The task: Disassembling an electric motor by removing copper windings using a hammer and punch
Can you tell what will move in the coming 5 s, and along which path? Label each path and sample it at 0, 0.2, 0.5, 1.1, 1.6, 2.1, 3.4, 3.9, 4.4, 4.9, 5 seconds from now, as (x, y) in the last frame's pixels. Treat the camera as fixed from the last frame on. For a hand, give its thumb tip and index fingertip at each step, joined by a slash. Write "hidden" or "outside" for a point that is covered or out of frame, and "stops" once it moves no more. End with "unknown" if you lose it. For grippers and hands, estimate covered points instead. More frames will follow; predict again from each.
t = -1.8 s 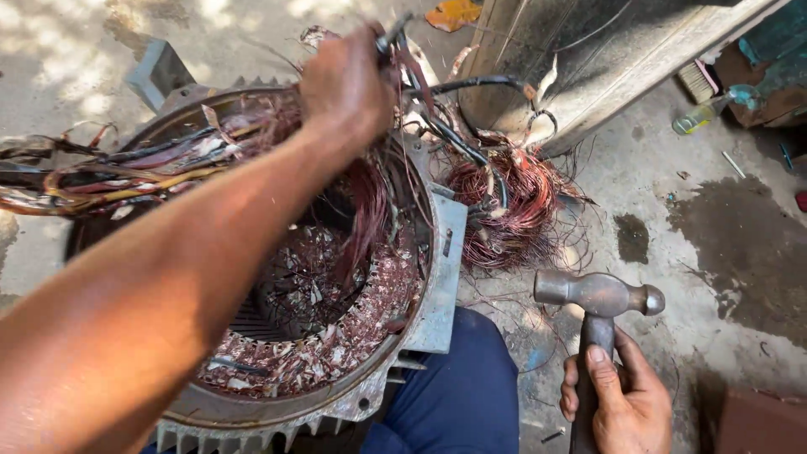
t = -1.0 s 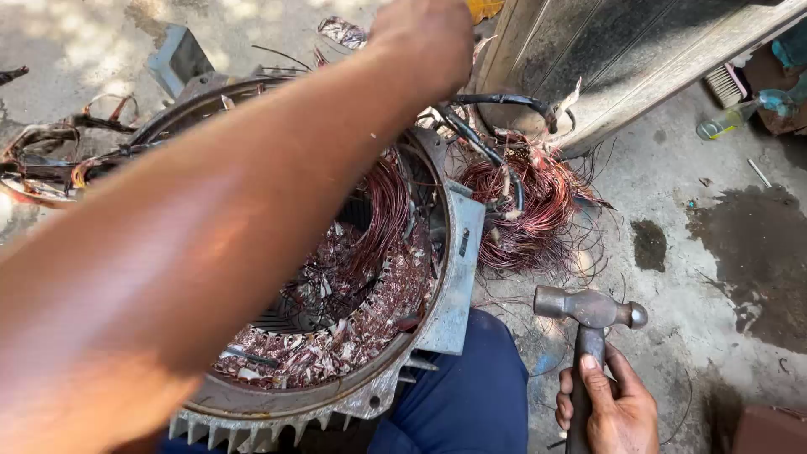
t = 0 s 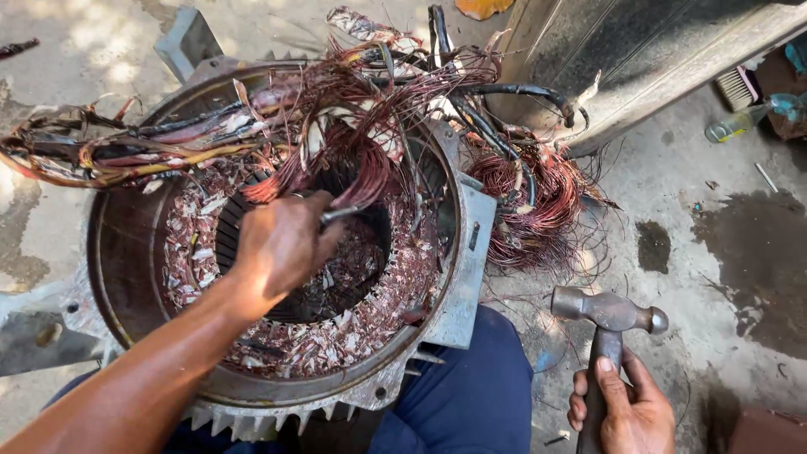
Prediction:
ball-peen hammer: (610, 322) (619, 330) (626, 331) (606, 300) (602, 305) (599, 304) (596, 309) (589, 297) (558, 230) (329, 205) (328, 207)
steel punch: (335, 216) (271, 194) (298, 226) (409, 241) (375, 196) hidden (379, 225) (382, 223) (396, 234) (375, 248) (376, 248)
left hand: (322, 224)/(316, 217) (257, 209)/(276, 199) (307, 243)/(303, 202) (367, 258)/(378, 267) (393, 219)/(398, 201) (384, 223)/(382, 252) (383, 229)/(386, 214) (381, 244)/(392, 222) (400, 251)/(404, 233) (391, 251)/(395, 234) (393, 252)/(395, 243)
right hand: (604, 365)/(599, 344) (615, 376)/(609, 355) (619, 372)/(614, 356) (598, 356)/(589, 329) (594, 362)/(589, 332) (594, 359)/(589, 329) (591, 361)/(585, 333) (588, 357)/(582, 326) (555, 304)/(558, 250) (385, 235)/(347, 178) (399, 234)/(346, 177)

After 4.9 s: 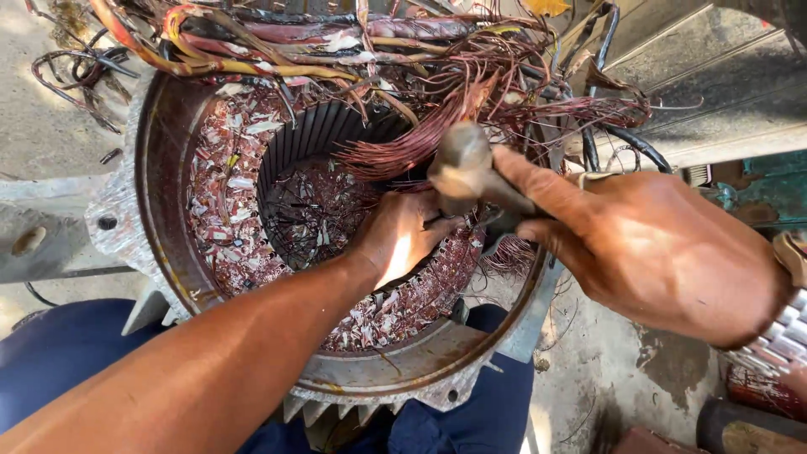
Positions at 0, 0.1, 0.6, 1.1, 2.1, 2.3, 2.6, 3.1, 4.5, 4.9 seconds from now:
ball-peen hammer: (472, 175) (458, 174) (428, 148) (400, 142) (398, 171) (334, 130) (368, 166) (321, 109) (416, 138) (491, 154)
steel punch: (435, 221) (433, 220) (432, 217) (425, 215) (420, 217) (416, 208) (421, 220) (426, 207) (432, 205) (434, 202)
left hand: (452, 229)/(462, 213) (453, 230)/(455, 220) (458, 234)/(461, 222) (442, 225)/(446, 210) (448, 229)/(444, 203) (443, 230)/(442, 201) (448, 225)/(447, 197) (451, 228)/(452, 208) (451, 224)/(458, 215) (449, 221)/(455, 216)
right hand: (538, 232)/(507, 153) (545, 234)/(494, 149) (536, 225)/(459, 121) (495, 211)/(431, 119) (470, 197)/(417, 139) (483, 192)/(378, 96) (465, 174)/(392, 120) (459, 168)/(363, 76) (476, 141)/(452, 150) (572, 207)/(532, 127)

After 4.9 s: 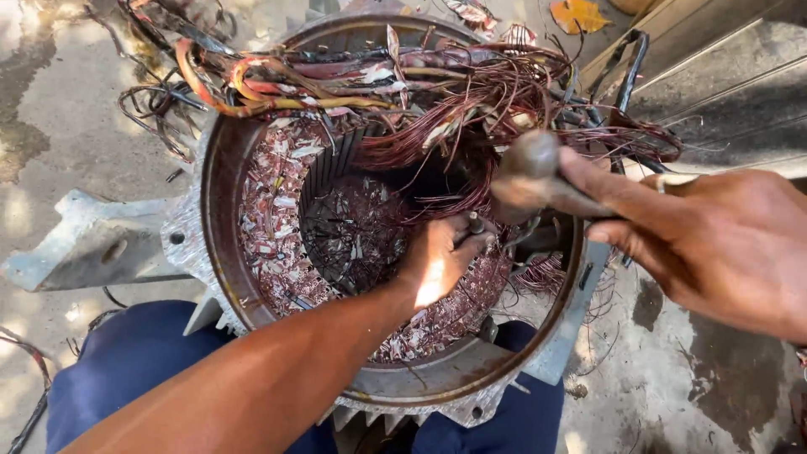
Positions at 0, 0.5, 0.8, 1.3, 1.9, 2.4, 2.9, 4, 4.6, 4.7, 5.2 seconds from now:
ball-peen hammer: (535, 184) (463, 177) (439, 186) (433, 174) (395, 127) (439, 176) (429, 188) (466, 183) (461, 183) (463, 183) (454, 186)
right hand: (617, 238)/(577, 160) (527, 197)/(478, 144) (510, 200)/(453, 158) (505, 176)/(448, 146) (482, 169)/(432, 119) (510, 183)/(457, 171) (499, 180)/(444, 170) (536, 213)/(488, 156) (530, 213)/(484, 154) (532, 212)/(486, 154) (532, 216)/(472, 153)

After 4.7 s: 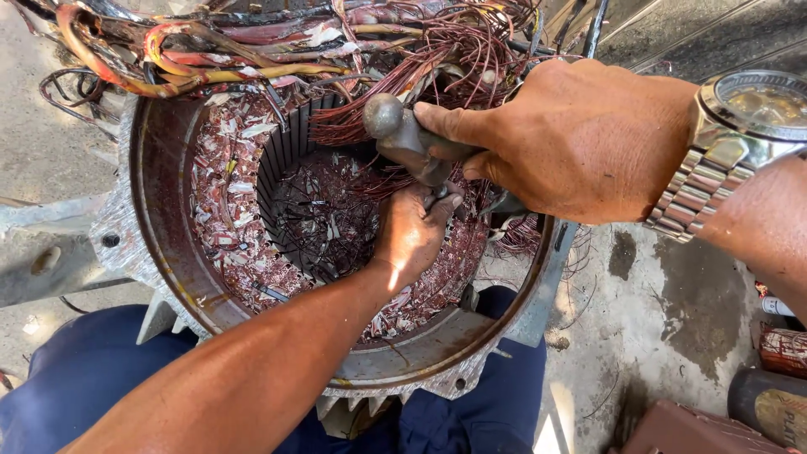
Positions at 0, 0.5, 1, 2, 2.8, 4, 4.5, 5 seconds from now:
ball-peen hammer: (410, 139) (399, 144) (331, 79) (385, 141) (407, 140) (367, 122) (377, 110) (507, 177)
right hand: (486, 165)/(433, 103) (486, 170)/(417, 104) (450, 145)/(369, 73) (457, 148)/(371, 86) (494, 171)/(430, 107) (459, 151)/(399, 113) (493, 158)/(411, 73) (599, 233)/(544, 155)

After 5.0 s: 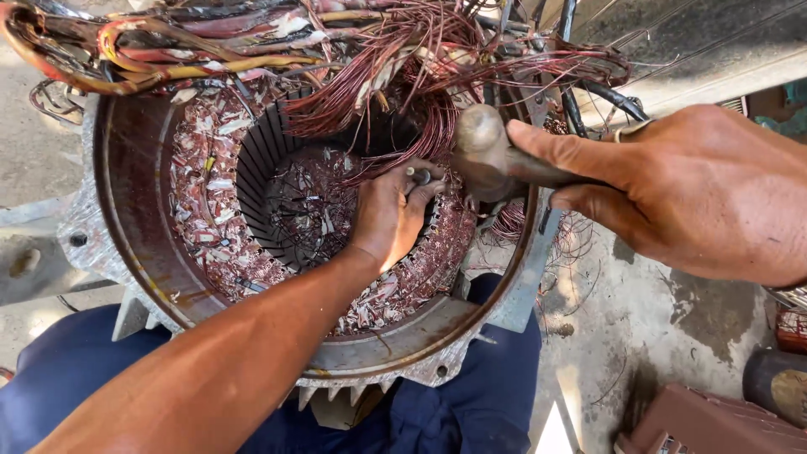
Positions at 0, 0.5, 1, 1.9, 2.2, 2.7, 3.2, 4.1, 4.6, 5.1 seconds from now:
ball-peen hammer: (489, 156) (442, 122) (398, 121) (374, 151) (362, 144) (364, 151) (348, 131) (366, 140) (392, 130) (345, 125)
right hand: (585, 209)/(525, 132) (565, 178)/(482, 94) (514, 163)/(423, 92) (476, 153)/(396, 110) (460, 161)/(376, 100) (456, 158)/(381, 107) (468, 140)/(365, 93) (439, 168)/(390, 108) (510, 184)/(415, 94) (489, 117)/(389, 120)

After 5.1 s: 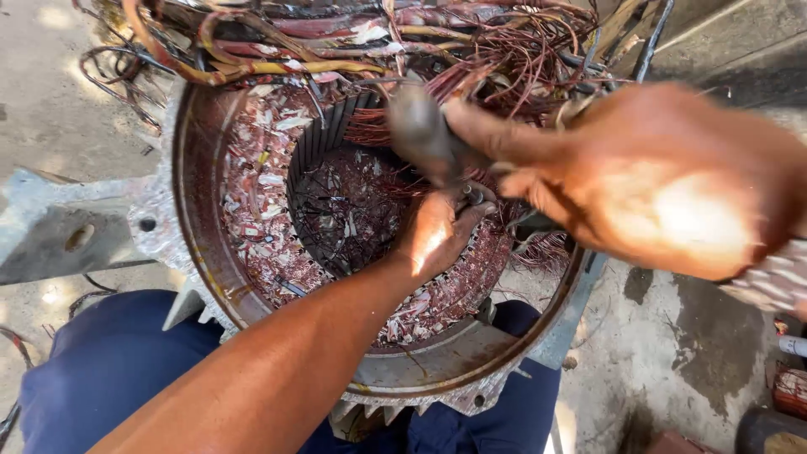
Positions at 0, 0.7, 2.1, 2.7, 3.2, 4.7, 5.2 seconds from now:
ball-peen hammer: (431, 139) (406, 116) (472, 151) (489, 161) (483, 159) hidden (694, 270)
left hand: (486, 211)/(490, 204) (487, 209)/(488, 204) (488, 210)/(487, 204) (485, 206)/(472, 208) (484, 206)/(469, 218) (485, 208)/(482, 205) (492, 207)/(492, 210)
right hand: (581, 149)/(475, 138) (574, 144)/(474, 106) (586, 188)/(500, 129) (583, 207)/(517, 142) (587, 214)/(514, 141) unknown

